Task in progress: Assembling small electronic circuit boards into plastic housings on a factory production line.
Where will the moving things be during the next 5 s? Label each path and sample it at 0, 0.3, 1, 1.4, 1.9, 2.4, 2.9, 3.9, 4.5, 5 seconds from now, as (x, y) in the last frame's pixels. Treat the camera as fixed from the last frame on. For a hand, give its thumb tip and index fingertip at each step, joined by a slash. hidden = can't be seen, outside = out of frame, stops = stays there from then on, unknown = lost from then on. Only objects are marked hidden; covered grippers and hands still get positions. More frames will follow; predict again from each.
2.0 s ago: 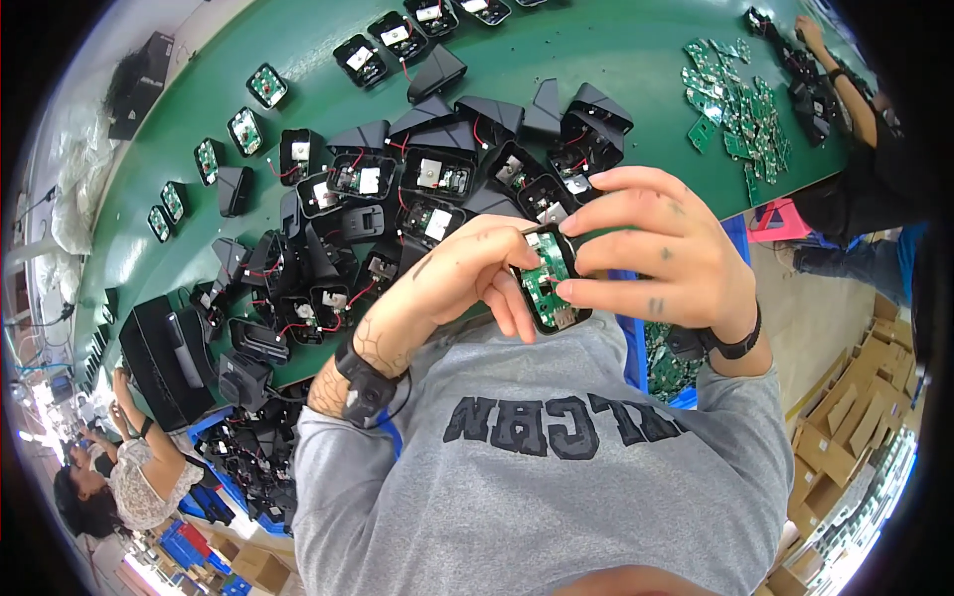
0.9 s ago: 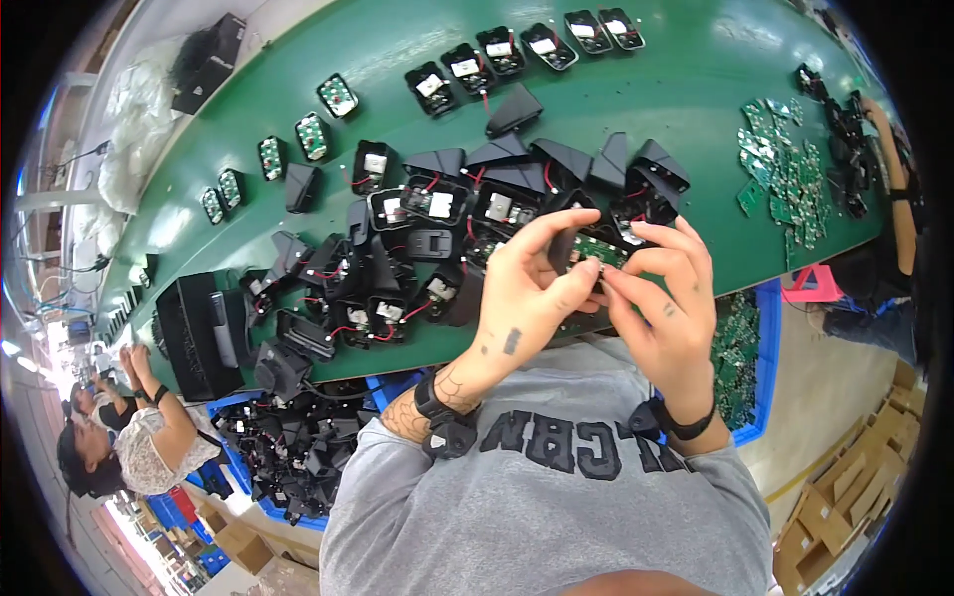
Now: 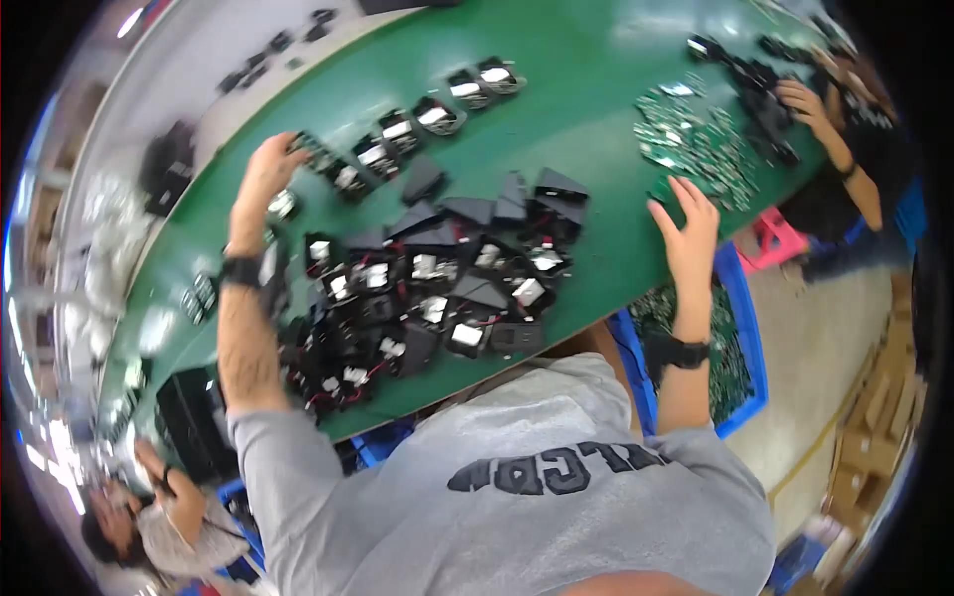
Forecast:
black housing with green circuit board: (310, 152) (315, 162) (306, 188) stops
black plastic housing: (346, 179) (346, 179) (355, 274) (507, 309) (516, 310) (524, 320) (532, 327) (547, 314) (545, 312) (521, 296)
green circuit board: (662, 195) (644, 200) (604, 237) (561, 274) (554, 343) (542, 317) (538, 322) (525, 313) (524, 310) (497, 294)
left hand: (305, 155)/(301, 138) (317, 156)/(306, 147) (337, 255)/(357, 217) (479, 302)/(491, 253) (494, 303)/(489, 255) (508, 317)/(508, 266) (516, 321)/(517, 271) (545, 343)/(532, 261) (545, 346)/(534, 275) (535, 332)/(497, 245)
right hand: (660, 205)/(675, 186) (649, 218)/(660, 200) (622, 251)/(623, 221) (576, 295)/(573, 218) (589, 334)/(585, 309) (577, 299)/(570, 274) (571, 302)/(565, 279) (533, 326)/(530, 263) (530, 326)/(528, 268) (528, 339)/(527, 320)

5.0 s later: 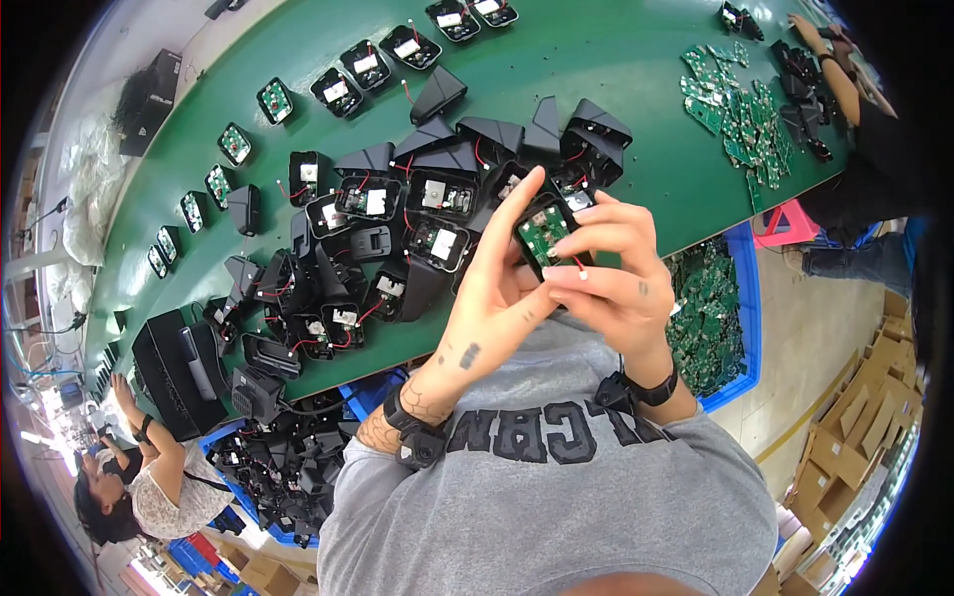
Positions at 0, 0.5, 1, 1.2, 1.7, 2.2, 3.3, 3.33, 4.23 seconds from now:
black plastic housing: (549, 238) (551, 247) (546, 259) (549, 250) (552, 249) (540, 250) (547, 267) (545, 264) (544, 247)
green circuit board: (547, 235) (551, 246) (544, 256) (548, 249) (556, 251) hidden (547, 267) (545, 264) (556, 252)
left hand: (569, 283)/(532, 175) (561, 280)/(538, 195) (546, 267)/(544, 202) (545, 265)/(540, 197) (554, 266)/(545, 203) (552, 281)/(540, 212) (529, 277)/(535, 221) (523, 273)/(537, 223) (564, 292)/(531, 211)
right hand: (557, 291)/(563, 269) (582, 258)/(587, 250) (577, 276)/(585, 270) (571, 273)/(583, 269) (570, 269)/(585, 265) (574, 269)/(582, 260) (572, 271)/(591, 241) (586, 266)/(599, 236) (562, 246)/(569, 229)

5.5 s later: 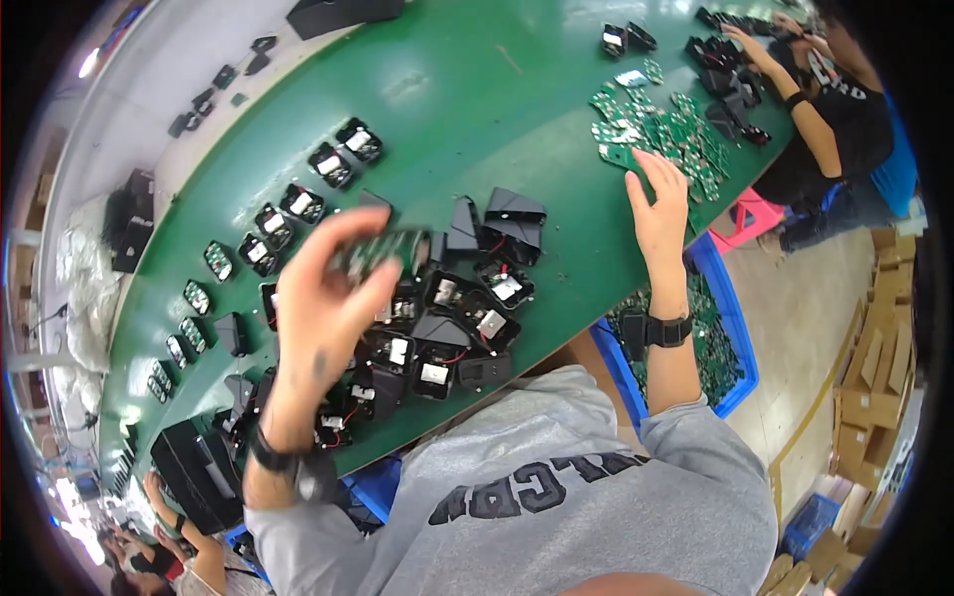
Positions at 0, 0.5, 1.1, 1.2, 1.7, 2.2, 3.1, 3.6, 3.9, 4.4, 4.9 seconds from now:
black plastic housing: (380, 256) (387, 125) (363, 168) stops
black plastic housing: (256, 255) (256, 255) (255, 249) (255, 252) (403, 357) (461, 365) (484, 360) (486, 365) (453, 348) (466, 363) (466, 355)
green circuit board: (382, 255) (388, 124) (364, 167) stops
green circuit board: (616, 155) (593, 193) (589, 223) (593, 224) (543, 325) (484, 356) (467, 369) (471, 374) (444, 357) (449, 376) (462, 377)
left hand: (392, 261)/(376, 213) (416, 113)/(396, 103) (269, 242)/(254, 229) (261, 245)/(248, 230) (405, 370)/(394, 307) (468, 377)/(443, 318) (495, 385)/(455, 309) (488, 377)/(473, 332) (472, 358)/(426, 315) (466, 373)/(433, 337) (474, 375)/(448, 332)
right hand: (634, 181)/(637, 162) (615, 215)/(615, 203) (610, 228)/(608, 216) (611, 230)/(609, 217) (562, 297)/(548, 275) (506, 323)/(496, 301) (477, 365)/(464, 321) (482, 373)/(462, 319) (485, 367)/(482, 335) (494, 369)/(486, 366) (497, 361)/(500, 355)

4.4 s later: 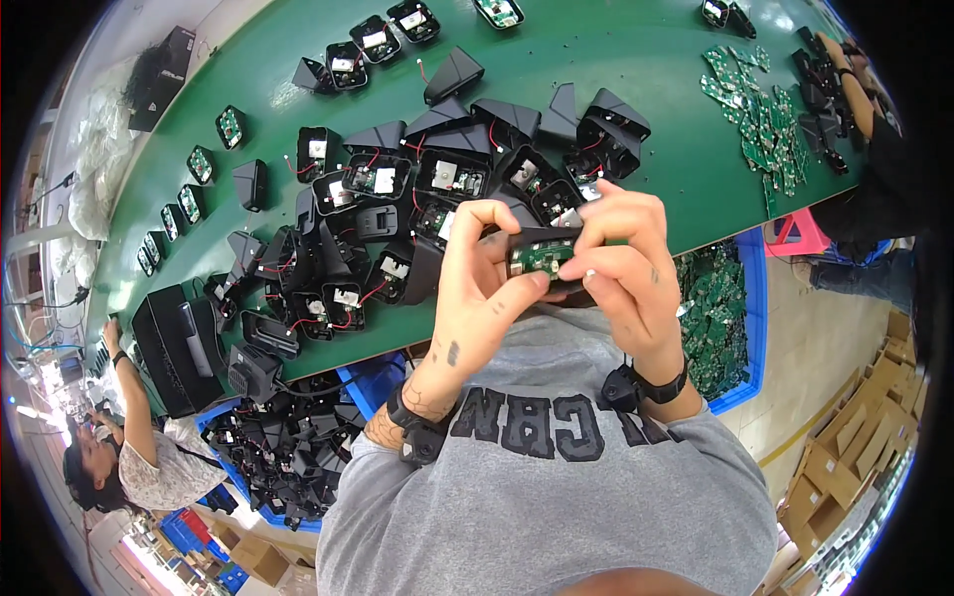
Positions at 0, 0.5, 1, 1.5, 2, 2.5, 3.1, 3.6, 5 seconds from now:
black plastic housing: (544, 258) (540, 250) (534, 245) (571, 279) (579, 290) (570, 294) (576, 289) (581, 296) (556, 221)
green circuit board: (541, 261) (553, 267) (564, 273) (574, 278) (594, 297) (585, 304) hidden hidden (563, 225)
left hand: (543, 268)/(512, 217) (546, 275)/(534, 216) (547, 269)/(532, 210) (561, 291)/(556, 234) (572, 312)/(571, 244) (565, 317)/(562, 242) (568, 317)/(571, 230) (566, 321)/(577, 244) (552, 251)/(541, 181)
right hand: (579, 271)/(575, 264) (575, 265)/(582, 259) (591, 253)/(594, 223) (574, 288)/(583, 235) (588, 311)/(594, 251) (581, 313)/(585, 248) (588, 312)/(593, 250) (594, 323)/(600, 269) (592, 269)/(579, 241)

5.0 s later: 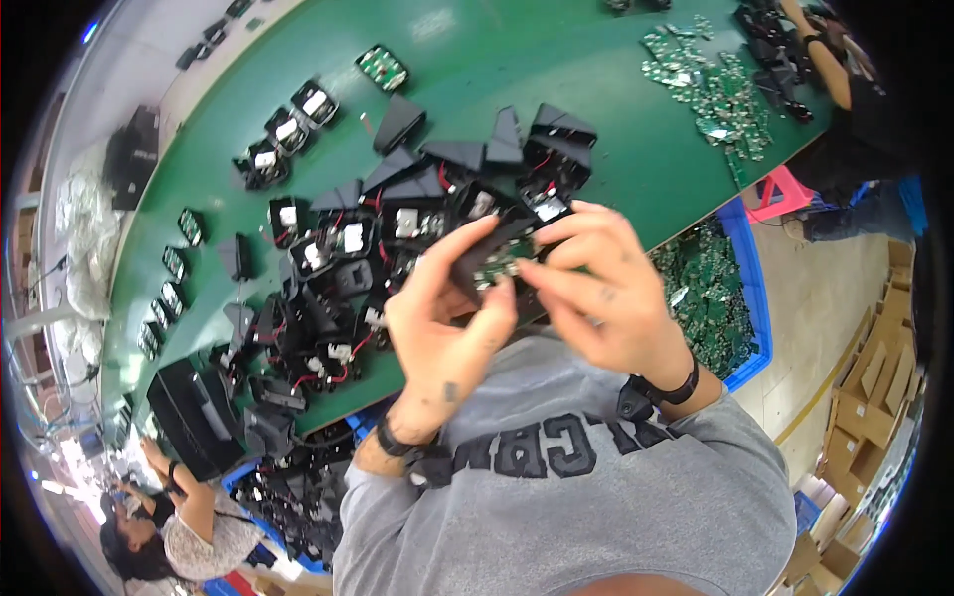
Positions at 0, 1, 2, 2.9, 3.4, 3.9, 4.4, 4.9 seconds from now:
black plastic housing: (496, 262) (406, 61) stops
black plastic housing: (246, 171) (246, 171) (493, 279) (508, 299) (528, 296) (528, 305) (509, 270) (499, 266)
green circuit board: (502, 265) (406, 61) stops
green circuit board: hidden (641, 133) (571, 236) (504, 318) (512, 303) (519, 310) (511, 291) (504, 273)
left hand: (510, 284)/(486, 219) (314, 71)/(313, 77) (458, 274)/(471, 237) (498, 323)/(488, 247) (530, 334)/(505, 249) (539, 332)/(527, 269) (529, 287)/(489, 221) (524, 277)/(478, 220)
right hand: (555, 291)/(532, 270) (651, 149)/(649, 134) (583, 195)/(572, 183) (519, 295)/(514, 273) (520, 309)/(497, 241) (532, 315)/(500, 257) (533, 286)/(535, 263) (526, 288)/(524, 255)

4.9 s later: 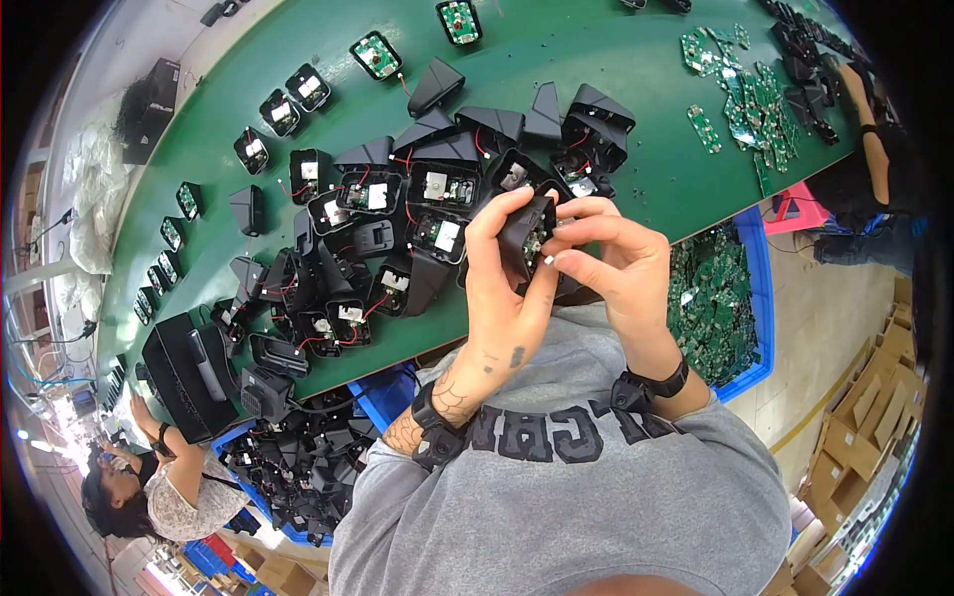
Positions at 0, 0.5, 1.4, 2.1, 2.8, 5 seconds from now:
black plastic housing: (528, 238) (548, 237) (535, 231) (541, 243) (544, 245) (485, 10)
black plastic housing: (252, 150) (252, 150) (252, 150) (252, 150) (252, 150) (190, 197)
green circuit board: (537, 243) (549, 238) hidden (555, 249) (543, 246) (485, 10)
green circuit board: (704, 130) (704, 130) (704, 130) (704, 130) (704, 130) (717, 146)
left hand: (555, 250)/(517, 186) (570, 263)/(537, 195) (542, 260)/(524, 201) (550, 264)/(536, 209) (531, 251)/(542, 217) (191, 207)/(184, 185)
right hand: (557, 260)/(559, 227) (573, 238)/(572, 230) (574, 254)/(580, 249) (562, 254)/(581, 209) (582, 265)/(579, 252) (727, 158)/(737, 138)

